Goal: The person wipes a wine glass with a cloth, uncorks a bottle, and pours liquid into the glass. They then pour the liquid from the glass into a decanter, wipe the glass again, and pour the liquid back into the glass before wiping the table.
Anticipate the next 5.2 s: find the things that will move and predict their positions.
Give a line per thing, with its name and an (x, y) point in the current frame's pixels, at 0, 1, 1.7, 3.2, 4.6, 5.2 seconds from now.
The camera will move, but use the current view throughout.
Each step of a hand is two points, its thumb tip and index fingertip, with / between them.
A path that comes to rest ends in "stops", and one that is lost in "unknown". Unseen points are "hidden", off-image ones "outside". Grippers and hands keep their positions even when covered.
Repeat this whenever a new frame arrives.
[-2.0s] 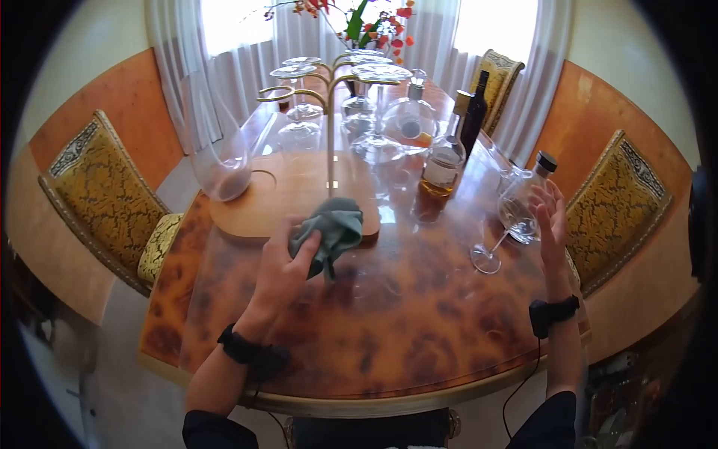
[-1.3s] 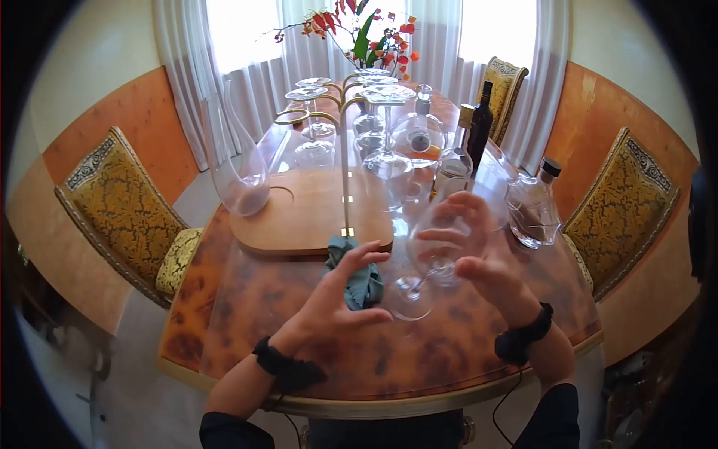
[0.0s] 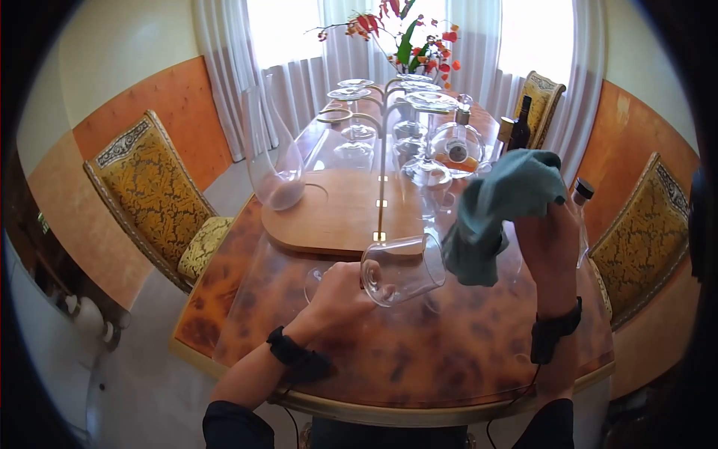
clear wine glass: (387, 272) (379, 272) (363, 262) (370, 269) (368, 250) (380, 283)
green cloth: (499, 208) (401, 290) (510, 221) (404, 267) (392, 244) (394, 283)
left hand: (393, 290)/(373, 287) (367, 268)/(354, 268) (382, 269)/(349, 285) (371, 275)/(360, 273) (374, 263)/(359, 265) (362, 259)/(367, 288)
right hand: (547, 180)/(537, 160) (425, 315)/(387, 283) (570, 196)/(539, 165) (433, 328)/(406, 302) (449, 280)/(434, 246) (440, 294)/(416, 285)

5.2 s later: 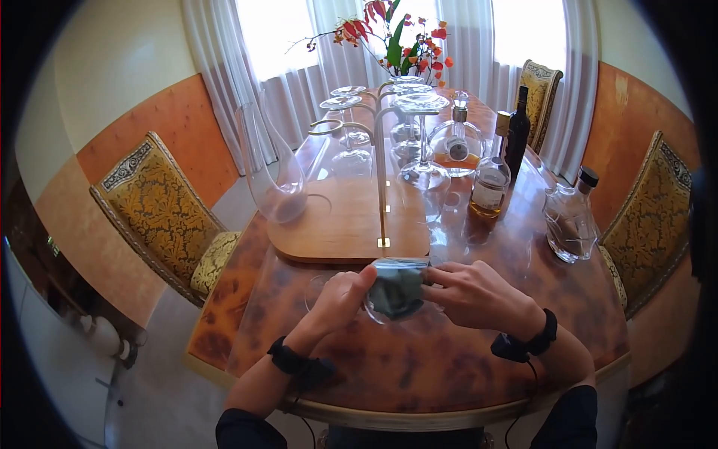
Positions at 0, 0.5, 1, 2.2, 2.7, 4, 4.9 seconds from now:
clear wine glass: (384, 290) (395, 273) (391, 271) (394, 280) (394, 280) (394, 285) (395, 274)
green cloth: (397, 288) (408, 276) (403, 272) (403, 278) (400, 274) (404, 278) (408, 276)
left hand: (364, 267)/(372, 295) (403, 304)/(380, 266) (395, 301)/(373, 264) (403, 312)/(375, 277) (400, 307)/(369, 290) (399, 302)/(387, 282) (399, 302)/(378, 269)
right hand: (443, 298)/(417, 290) (431, 313)/(404, 271) (418, 304)/(401, 281) (435, 303)/(409, 261) (429, 301)/(417, 285) (434, 307)/(409, 267) (426, 300)/(407, 281)

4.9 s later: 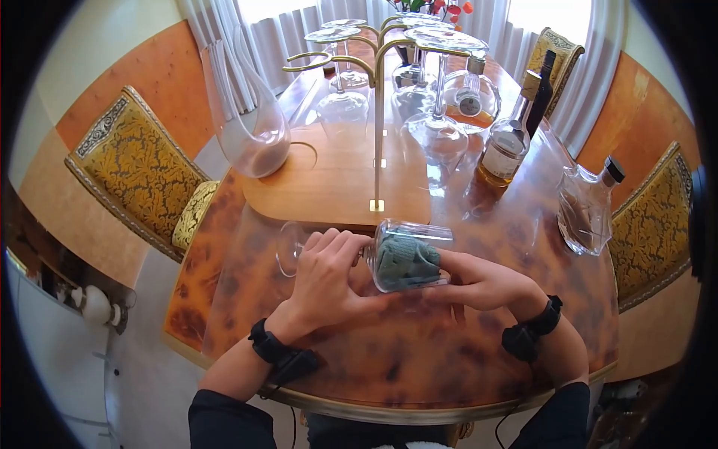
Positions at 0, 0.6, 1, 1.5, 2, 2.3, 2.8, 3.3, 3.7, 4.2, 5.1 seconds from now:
clear wine glass: (390, 256) (383, 248) (393, 260) (387, 251) (400, 263) (398, 264) (399, 256) (399, 279) (386, 293) (384, 277) (408, 287)
green cloth: (406, 260) (399, 250) (411, 265) (410, 254) (418, 271) (425, 263) (416, 260) (418, 252) (411, 257) (392, 254) (412, 279)
left hand: (393, 291)/(370, 248) (385, 283)/(359, 249) (395, 296)/(376, 251) (389, 285)/(361, 247) (398, 300)/(382, 248) (399, 296)/(372, 257) (401, 293)/(376, 246) (397, 296)/(364, 286) (387, 275)/(359, 288) (399, 299)/(394, 259) (406, 314)/(404, 254)
right hand: (426, 296)/(404, 264) (425, 286)/(411, 240) (421, 304)/(406, 287) (420, 287)/(412, 252) (427, 307)/(411, 278) (436, 281)/(418, 264) (447, 238)/(413, 245) (458, 227)/(415, 242) (432, 310)/(409, 277) (432, 303)/(412, 269) (460, 245)/(393, 267)

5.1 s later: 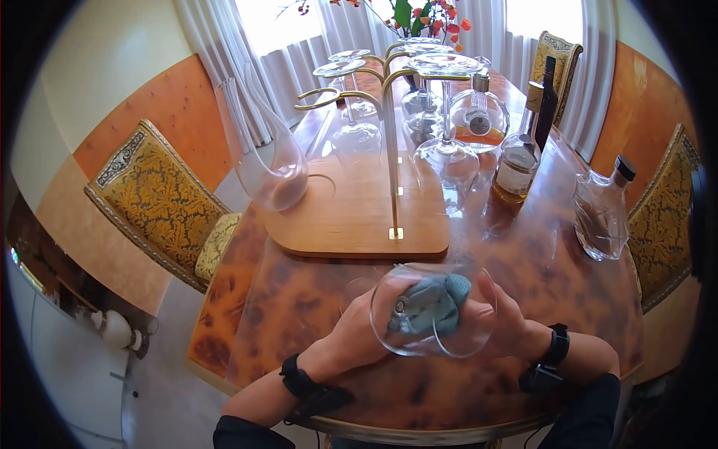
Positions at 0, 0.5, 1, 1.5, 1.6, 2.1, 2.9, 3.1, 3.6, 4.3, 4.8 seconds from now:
clear wine glass: (429, 311) (335, 240) (366, 262) (365, 260) (358, 257) (344, 267) (295, 267) (342, 303) (274, 263) (218, 275) (205, 261)
green cloth: (432, 303) (395, 303) (436, 304) (440, 311) (435, 311) (431, 295) (411, 282) (429, 300) (418, 295) (344, 293) (339, 312)
left hand: (427, 337)/(423, 279) (363, 272)/(383, 256) (399, 293)/(415, 271) (416, 313)/(429, 301) (405, 306)/(416, 295) (404, 298)/(414, 275) (349, 263)/(368, 245) (412, 301)/(419, 267) (324, 259)/(337, 225) (242, 231)/(256, 215) (227, 236)/(256, 220)
right hand: (477, 266)/(413, 292) (424, 343)/(416, 300) (421, 342)/(410, 316) (430, 327)/(421, 310) (427, 327)/(416, 310) (442, 309)/(431, 305) (450, 317)/(430, 299) (434, 318)/(417, 288) (447, 307)/(438, 313) (339, 338)/(338, 291) (349, 345)/(345, 319)

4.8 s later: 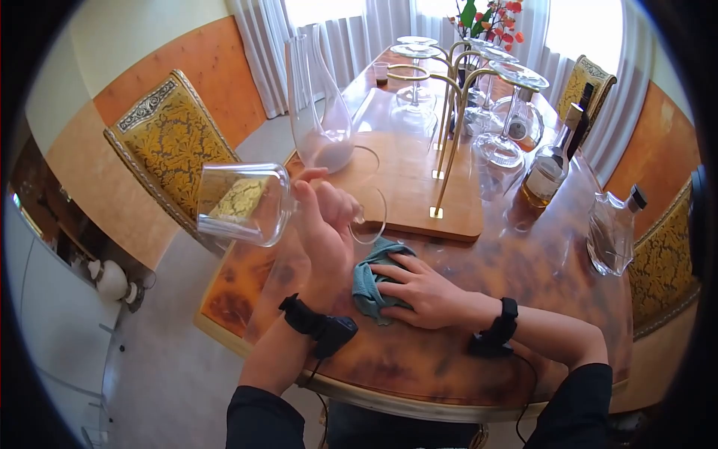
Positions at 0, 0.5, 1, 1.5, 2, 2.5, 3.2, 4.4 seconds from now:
clear wine glass: (264, 205) (326, 205) (354, 223) (343, 179) (364, 195) (344, 198) (364, 161) (401, 147)
green cloth: (379, 278) (428, 270) (451, 296) stops
left hand: (295, 183)/(326, 173) (367, 202)/(378, 204) (387, 202)/(380, 181) (335, 140)/(362, 114) (339, 158)/(374, 124) (340, 156)/(328, 139) (374, 128)/(359, 129) (393, 132)/(404, 121)
right hand: (385, 312)/(383, 286) (451, 225)/(426, 236) (473, 295)/(471, 276) stops

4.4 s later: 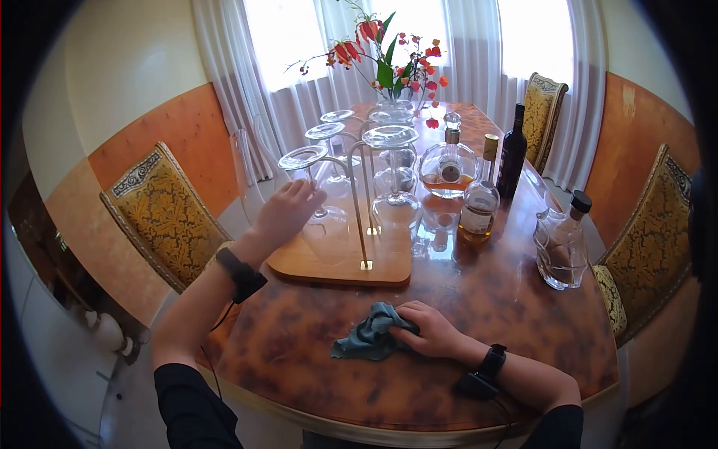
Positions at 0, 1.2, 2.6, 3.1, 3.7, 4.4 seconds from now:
green cloth: (372, 333) (379, 330) (400, 328) (523, 307) (298, 322) (393, 352)
left hand: (309, 204)/(315, 195) (356, 313)/(356, 295) (366, 337)/(391, 321) (526, 318)/(533, 293) (291, 335)/(304, 324) (380, 368)/(407, 342)
right hand: (393, 331)/(394, 319) (398, 337)/(399, 318) (441, 353)/(430, 336) (551, 285)/(536, 295) (551, 284)/(539, 299) (542, 287)/(533, 304)

